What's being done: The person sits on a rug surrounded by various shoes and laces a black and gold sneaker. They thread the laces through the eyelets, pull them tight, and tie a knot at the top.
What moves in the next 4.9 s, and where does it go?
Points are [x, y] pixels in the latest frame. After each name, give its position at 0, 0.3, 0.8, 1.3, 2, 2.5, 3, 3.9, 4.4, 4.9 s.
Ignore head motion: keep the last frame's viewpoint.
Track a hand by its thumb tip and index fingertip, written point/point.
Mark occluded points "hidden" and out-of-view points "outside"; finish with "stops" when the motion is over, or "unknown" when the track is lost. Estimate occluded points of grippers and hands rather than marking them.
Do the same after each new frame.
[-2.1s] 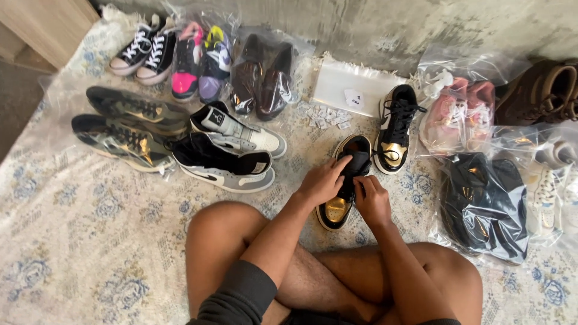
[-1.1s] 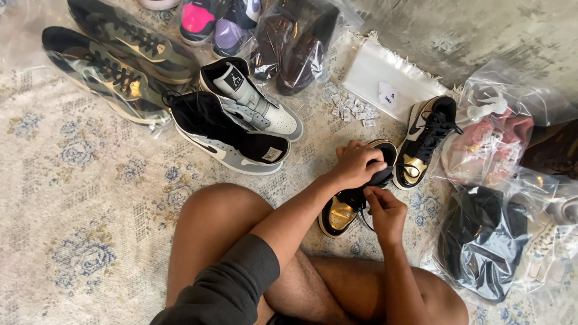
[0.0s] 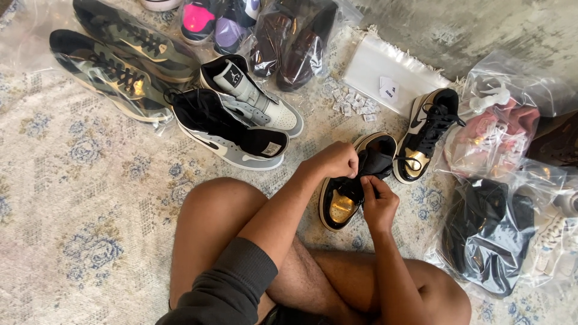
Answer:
black shoelace: [358, 183] [359, 183] [359, 181] [360, 182] [362, 184] [362, 185] [355, 186] [356, 184] [360, 189] [398, 196]
left hand: [353, 178]/[357, 176] [355, 176]/[358, 174] [355, 175]/[356, 175] [349, 169]/[356, 166] [355, 170]/[355, 168] [360, 174]/[357, 171] [348, 168]/[335, 173] [342, 166]/[335, 167] [352, 175]/[347, 172] [346, 175]/[347, 176]
right hand: [365, 179]/[365, 178] [366, 179]/[364, 177] [367, 177]/[366, 175] [368, 180]/[366, 177] [369, 179]/[368, 178] [367, 181]/[365, 179] [364, 185]/[364, 180] [364, 183]/[364, 181] [372, 188]/[367, 181] [462, 220]/[460, 203]

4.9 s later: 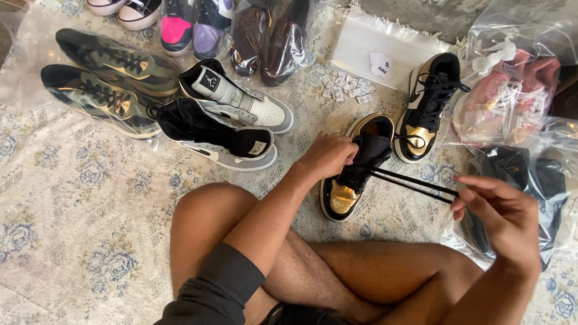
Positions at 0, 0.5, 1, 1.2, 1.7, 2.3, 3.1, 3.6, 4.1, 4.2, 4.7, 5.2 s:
black shoelace: [397, 179] [381, 186] [370, 177] [368, 175] [364, 175] [364, 181] [362, 174] [370, 167] [383, 164] [383, 171] [383, 174] [373, 179]
left hand: [345, 162]/[345, 164] [338, 164]/[338, 163] [331, 142]/[330, 144] [330, 133]/[330, 134] [325, 121]/[323, 122] [332, 151]/[327, 141] [348, 166]/[351, 162] [346, 172]/[351, 165] [346, 171]/[351, 164] [343, 173]/[350, 167] [350, 164]/[354, 158] [368, 138]/[348, 142]
right hand: [467, 197]/[461, 179] [431, 238]/[416, 225] [401, 219]/[397, 222] [392, 215]/[387, 220] [398, 221]/[394, 223] [374, 246]/[377, 246] [376, 173]/[378, 162] [375, 174]/[377, 164] [386, 185]/[384, 181] [394, 209]/[390, 203] [380, 176]/[387, 175] [371, 159]/[389, 147]

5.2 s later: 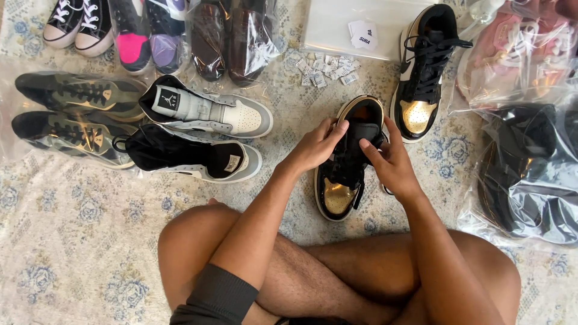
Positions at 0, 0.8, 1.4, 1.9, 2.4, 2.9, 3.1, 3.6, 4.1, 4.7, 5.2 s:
black and gold sneaker: [350, 158] [352, 162] [361, 164] [351, 162] [354, 171] [361, 173] [363, 174] [362, 171] [357, 166] [354, 170] [354, 163]
black shoelace: [353, 172] [353, 172] [375, 178] [383, 184] [390, 199] [401, 188] [401, 188] [387, 182] [383, 180] [401, 177] [375, 176]
left hand: [348, 122]/[336, 124] [344, 99]/[344, 111] [346, 101]/[342, 104] [315, 102]/[336, 107] [313, 108]/[340, 108] [320, 102]/[305, 84] [328, 109]/[337, 87] [345, 124]/[331, 89] [340, 128]/[330, 83] [348, 141]/[342, 87] [340, 134]/[332, 80]
right hand: [363, 141]/[387, 120] [395, 138]/[383, 121] [371, 178]/[398, 152] [400, 184]/[405, 183] [411, 209]/[423, 207] [415, 184]/[424, 182] [409, 183]/[419, 181] [397, 198]/[420, 178] [384, 177]/[398, 171] [470, 194]/[446, 190] [416, 190]/[421, 183]

